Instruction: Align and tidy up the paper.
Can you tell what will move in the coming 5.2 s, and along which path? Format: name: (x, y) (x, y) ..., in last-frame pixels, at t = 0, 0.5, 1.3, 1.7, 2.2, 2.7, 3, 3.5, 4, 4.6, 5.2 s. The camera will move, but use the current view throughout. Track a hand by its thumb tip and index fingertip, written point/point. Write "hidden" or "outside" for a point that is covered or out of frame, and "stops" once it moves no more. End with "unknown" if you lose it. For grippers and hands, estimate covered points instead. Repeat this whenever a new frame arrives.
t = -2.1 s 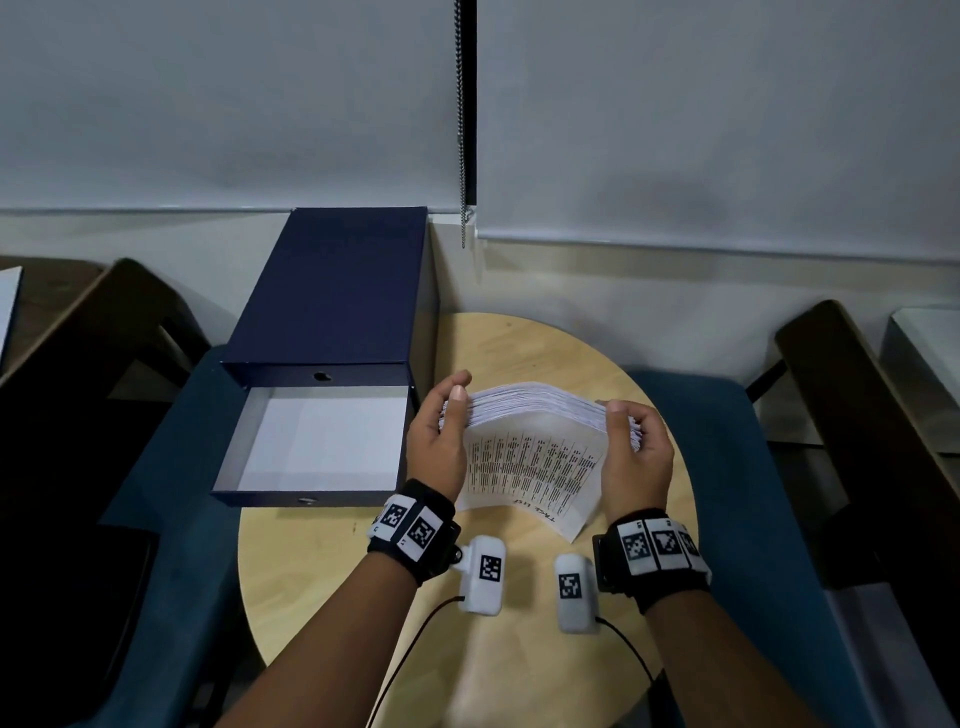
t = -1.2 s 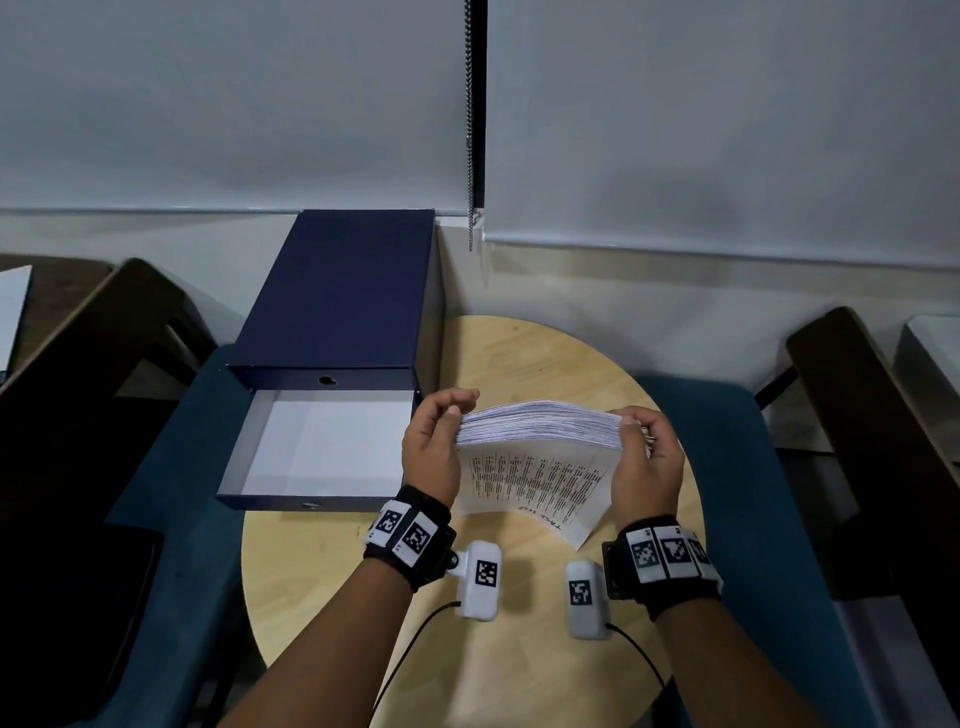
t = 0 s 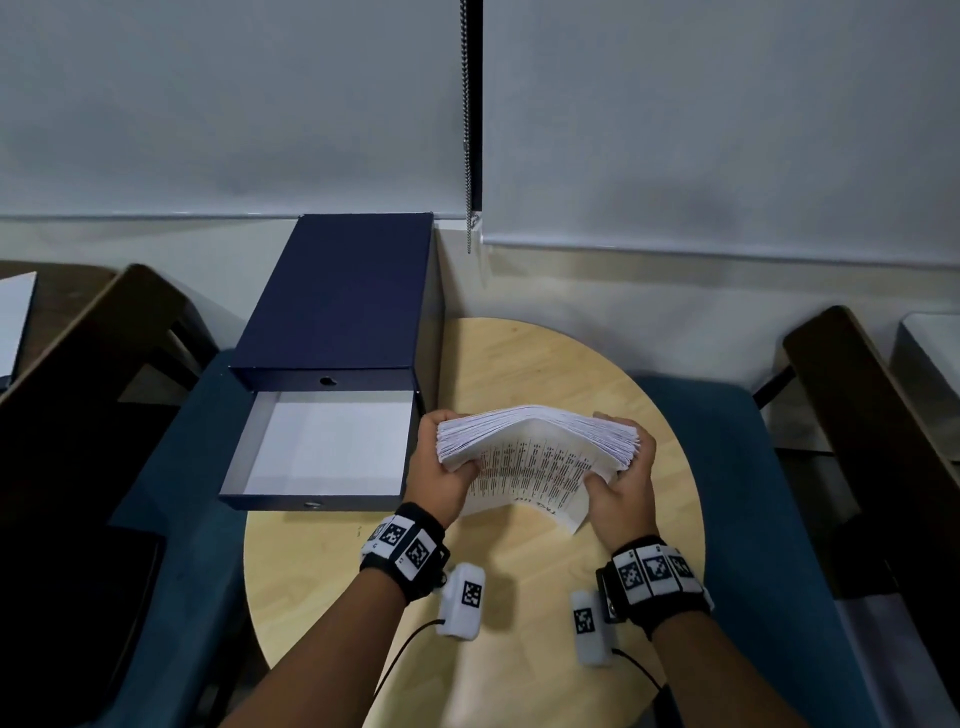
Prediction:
stack of white printed papers: (535, 461) (534, 458) (561, 486) (567, 473) (562, 491) (569, 494) (567, 493) (569, 487) (561, 490) (543, 471) (522, 475)
left hand: (471, 467)/(462, 428) (496, 428)/(463, 365) (458, 444)/(459, 411) (465, 453)/(464, 415) (467, 516)/(465, 495) (470, 512)/(471, 485) (472, 507)/(469, 485) (471, 503)/(476, 490) (473, 474)/(500, 447) (474, 412)/(457, 378) (471, 465)/(442, 421)
right hand: (594, 486)/(610, 423) (601, 448)/(592, 422) (667, 461)/(741, 419) (665, 483)/(678, 450) (648, 537)/(662, 516) (513, 502)/(537, 428) (519, 513)/(531, 439) (618, 523)/(636, 454) (563, 489)/(567, 421) (606, 439)/(615, 402) (584, 484)/(606, 432)

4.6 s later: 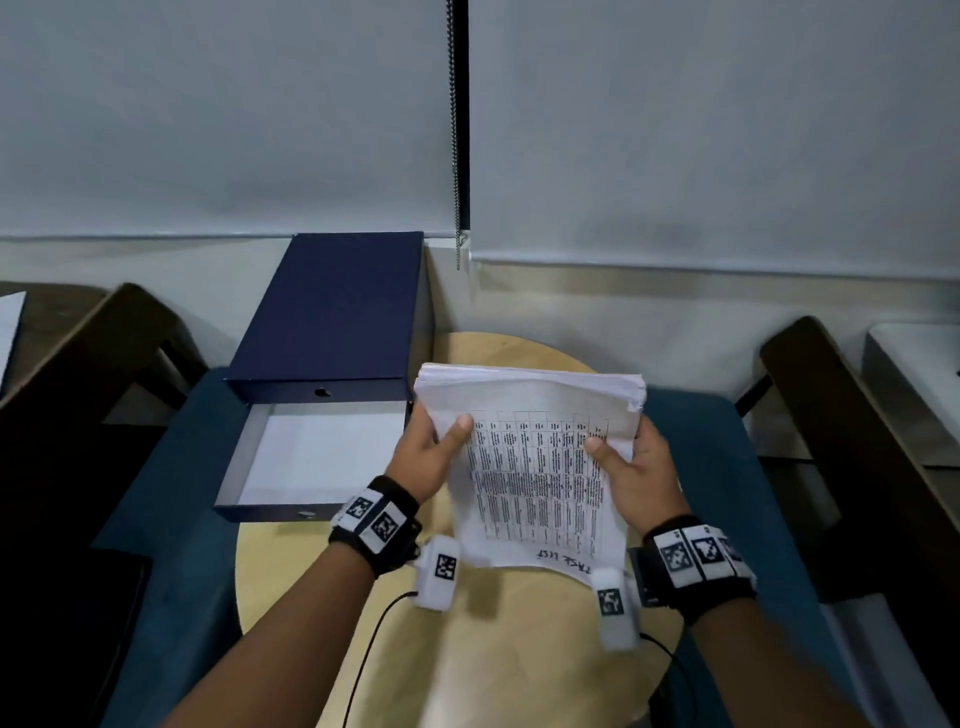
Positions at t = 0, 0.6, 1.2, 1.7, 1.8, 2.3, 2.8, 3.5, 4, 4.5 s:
stack of white printed papers: (533, 473) (513, 478) (509, 474) (510, 469) (511, 471) (514, 481) (521, 478) (506, 482) (514, 482) (526, 459)
left hand: (465, 417)/(449, 386) (464, 469)/(435, 428) (435, 407)/(453, 412) (464, 464)/(437, 423) (457, 458)/(444, 431) (467, 472)/(443, 440) (466, 469)/(452, 439) (463, 464)/(450, 452) (462, 463)/(450, 447) (468, 422)/(453, 409)
right hand: (592, 440)/(599, 405) (572, 486)/(592, 434) (584, 420)/(580, 424) (564, 477)/(589, 433) (569, 465)/(585, 437) (569, 482)/(590, 449) (426, 486)/(447, 396) (529, 482)/(550, 407) (578, 460)/(626, 389) (589, 434)/(601, 417)

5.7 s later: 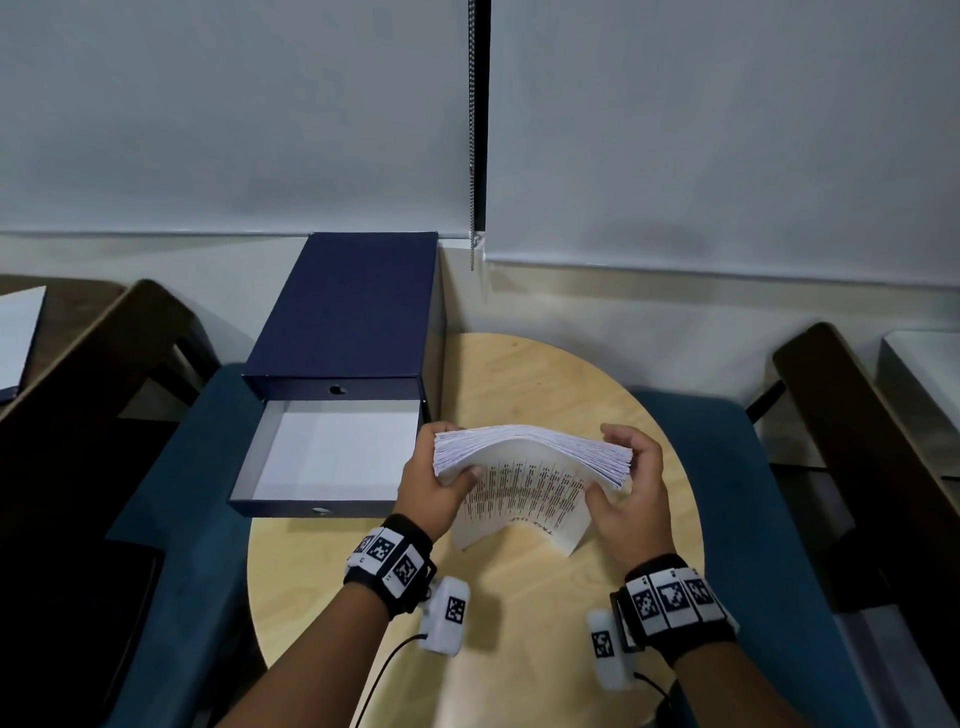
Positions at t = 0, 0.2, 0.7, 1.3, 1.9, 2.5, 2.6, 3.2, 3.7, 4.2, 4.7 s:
stack of white printed papers: (528, 479) (513, 481) (565, 485) (601, 480) (560, 496) (574, 497) (570, 499) (565, 507) (559, 503) (555, 476) (524, 483)
left hand: (480, 468)/(460, 438) (479, 460)/(461, 441) (502, 486)/(469, 457) (496, 444)/(487, 428) (467, 513)/(470, 503) (480, 517)/(473, 502) (477, 517)/(472, 500) (480, 517)/(472, 510) (509, 473)/(526, 462) (462, 419)/(444, 390) (483, 479)/(449, 441)
right hand: (590, 488)/(610, 432) (529, 463)/(525, 397) (614, 433)/(617, 419) (712, 469)/(713, 439) (643, 525)/(642, 517) (493, 533)/(484, 460) (488, 538)/(468, 471) (582, 536)/(591, 467) (575, 498)/(556, 470) (619, 452)/(624, 413) (578, 499)/(604, 456)

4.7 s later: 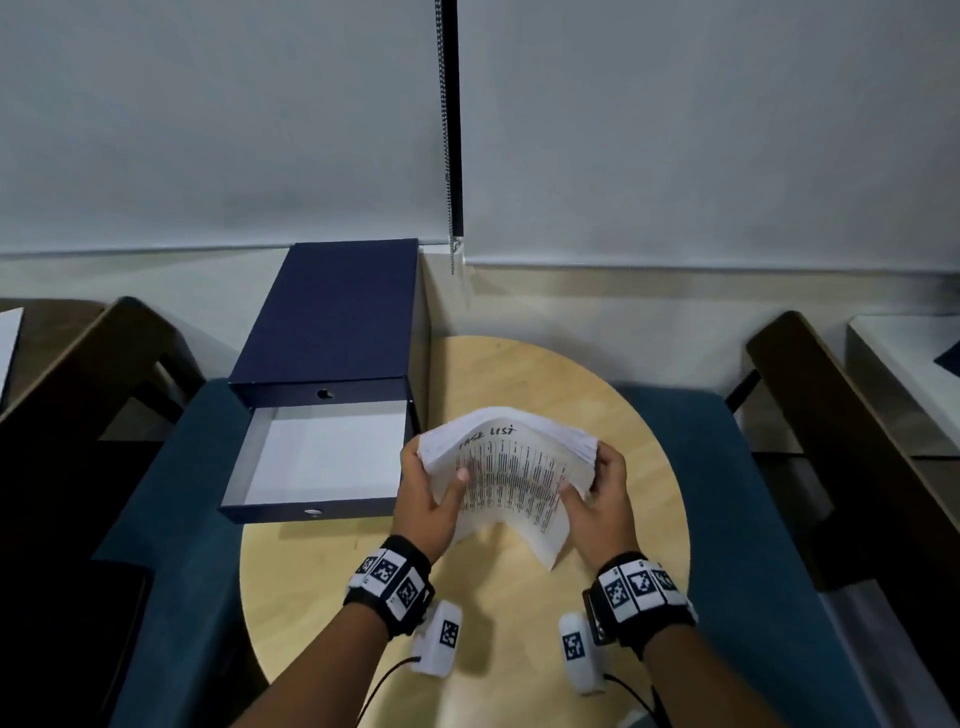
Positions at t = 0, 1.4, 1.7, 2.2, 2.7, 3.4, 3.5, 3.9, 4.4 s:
stack of white printed papers: (509, 471) (502, 457) (507, 458) (499, 459) (525, 452) (512, 462) (513, 461) (516, 436) (519, 441)
left hand: (469, 469)/(435, 435) (447, 442)/(440, 430) (461, 458)/(436, 434) (466, 440)/(445, 420) (467, 450)/(455, 410) (463, 454)/(453, 429) (465, 450)/(454, 428) (474, 426)/(458, 404) (470, 420)/(462, 413)
right hand: (561, 485)/(584, 441) (558, 453)/(563, 433) (556, 460)/(574, 432) (539, 432)/(561, 379) (427, 474)/(429, 406) (562, 442)/(571, 405) (562, 436)/(572, 418) (573, 424)/(584, 412) (575, 428)/(585, 416)

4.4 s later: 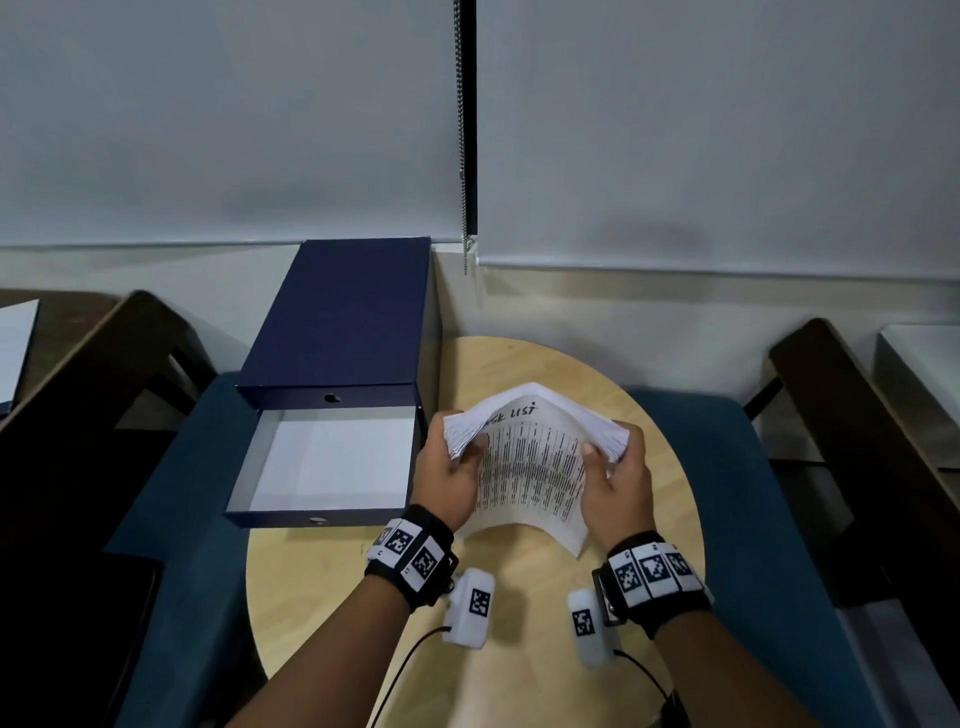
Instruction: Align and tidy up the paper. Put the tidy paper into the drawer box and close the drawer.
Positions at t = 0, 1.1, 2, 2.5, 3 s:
stack of white printed papers: (531, 458) (527, 472) (547, 419) (529, 410) (529, 429)
left hand: (480, 434)/(472, 426) (476, 483)/(465, 459) (480, 492)/(466, 452) (466, 485)/(466, 454) (416, 515)/(436, 523)
right hand: (590, 445)/(601, 433) (567, 486)/(585, 460) (601, 399)/(602, 386) (573, 516)/(574, 477) (573, 521)/(576, 480)

